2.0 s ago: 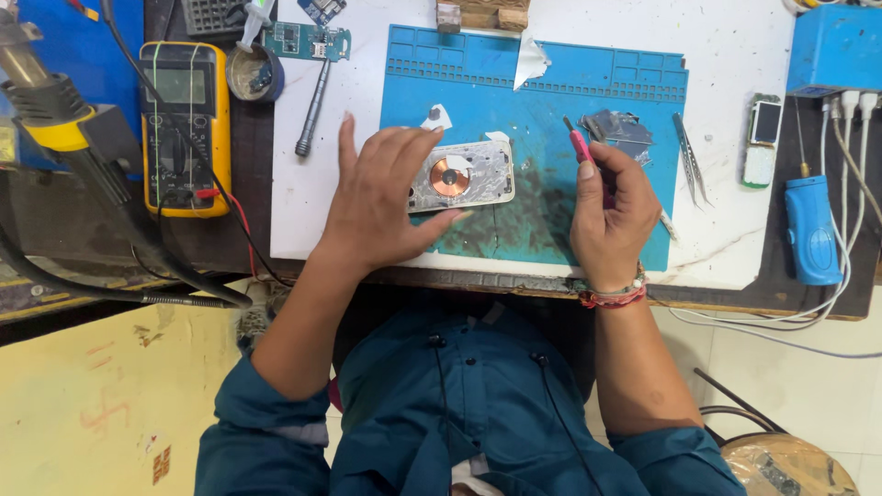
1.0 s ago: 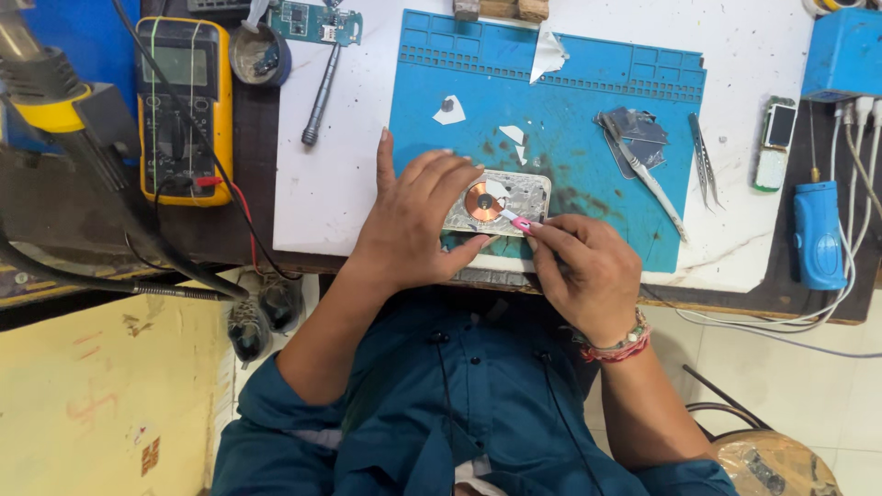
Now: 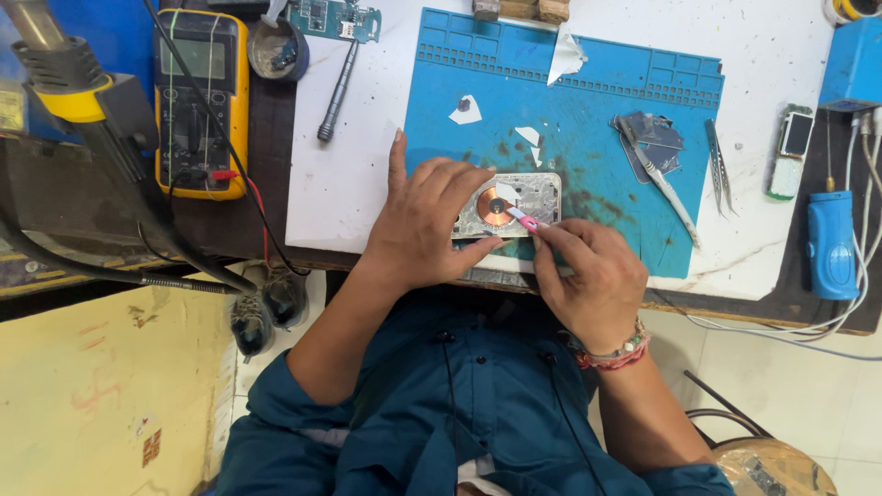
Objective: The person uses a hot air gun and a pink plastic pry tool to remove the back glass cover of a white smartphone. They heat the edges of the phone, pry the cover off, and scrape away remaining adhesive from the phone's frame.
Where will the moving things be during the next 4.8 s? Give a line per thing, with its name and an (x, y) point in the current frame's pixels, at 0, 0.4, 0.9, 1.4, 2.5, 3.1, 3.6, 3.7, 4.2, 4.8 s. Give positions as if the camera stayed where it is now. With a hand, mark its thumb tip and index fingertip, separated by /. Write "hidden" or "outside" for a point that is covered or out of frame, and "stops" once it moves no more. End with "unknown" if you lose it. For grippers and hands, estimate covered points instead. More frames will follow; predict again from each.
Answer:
white smartphone with exposed copper coil: (499, 205) (499, 206) (500, 205) (492, 190) (461, 133) (426, 168) (429, 176) (430, 182) (434, 194) (435, 187)
pink utility knife: (535, 227) (533, 209) (603, 129) (617, 147) stops
curved metal tweezers: (718, 165) (718, 165) (718, 165) (718, 165) (718, 165) (724, 161) (557, 196) (554, 212) (549, 170) (563, 125)
left hand: (498, 245)/(487, 172) (498, 246)/(489, 170) (492, 247)/(480, 166) (470, 237)/(439, 146) (486, 178)/(474, 80) (371, 159)/(389, 98) (349, 175)/(382, 109) (348, 176)/(388, 118) (342, 176)/(395, 126) (335, 159)/(393, 114)
right hand: (540, 239)/(543, 226) (535, 222)/(537, 205) (587, 166)/(608, 141) (601, 203)/(627, 183) (600, 192)/(621, 175) (715, 175)/(734, 154) (566, 211)/(556, 202) (520, 212)/(527, 187) (504, 159)/(503, 161) (537, 130)/(543, 122)

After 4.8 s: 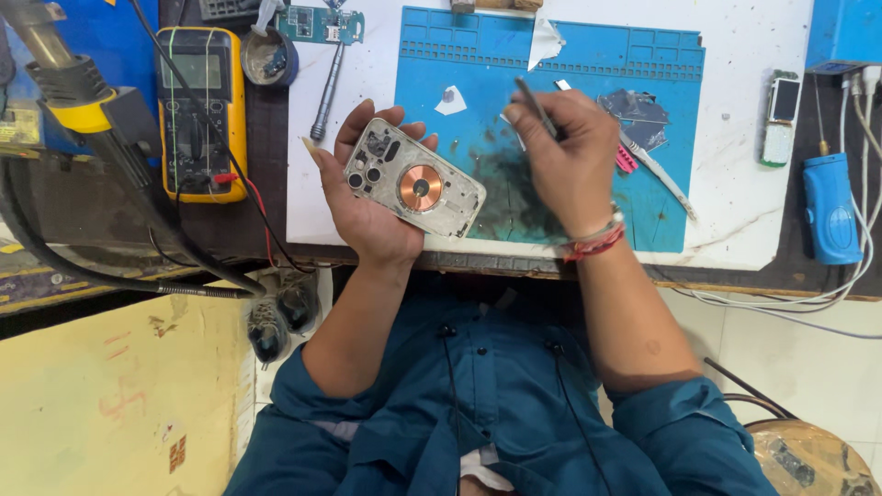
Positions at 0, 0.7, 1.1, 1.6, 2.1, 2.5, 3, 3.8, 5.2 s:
white smartphone with exposed copper coil: (415, 179) (422, 172) (434, 181) (429, 183) (393, 188) (386, 190) (475, 186) (493, 185) (489, 181)
curved metal tweezers: (537, 110) (464, 230) (444, 237) (536, 134) (554, 90) stops
workbench tool drawer: hidden hidden hidden hidden hidden hidden (627, 288) (680, 328) (673, 327)
left hand: (314, 158)/(369, 112) (328, 161)/(360, 113) (357, 176)/(382, 133) (356, 186)/(375, 131) (308, 186)/(336, 140) (293, 190)/(316, 139) (429, 171)/(429, 141) (487, 199)/(473, 159) (485, 198)/(475, 162)
right hand: (511, 117)/(517, 109) (444, 223)/(441, 195) (443, 232)/(437, 214) (517, 132)/(523, 123) (503, 170)/(511, 167) (496, 156)/(498, 134) (557, 295)/(560, 295) (571, 355)/(580, 350) (631, 304)/(640, 282)

